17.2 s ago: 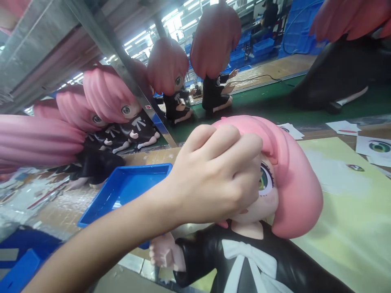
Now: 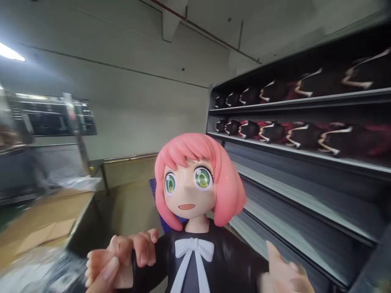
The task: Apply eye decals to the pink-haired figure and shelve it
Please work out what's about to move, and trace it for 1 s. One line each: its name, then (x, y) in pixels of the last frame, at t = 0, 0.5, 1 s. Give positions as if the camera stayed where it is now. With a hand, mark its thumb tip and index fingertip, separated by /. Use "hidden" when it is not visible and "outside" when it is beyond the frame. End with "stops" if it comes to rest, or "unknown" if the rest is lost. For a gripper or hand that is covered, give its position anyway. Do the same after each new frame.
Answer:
pink-haired figure in black dress: (195, 228) (235, 187) (250, 172)

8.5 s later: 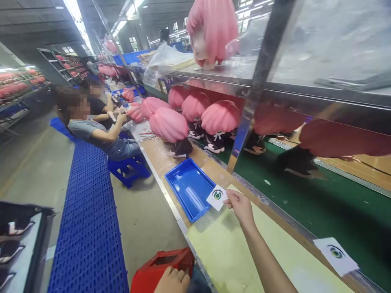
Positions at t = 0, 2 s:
green eye decal on white paper: (217, 197) (205, 201)
left hand: (189, 292)/(187, 278) outside
right hand: (225, 189)/(225, 192) outside

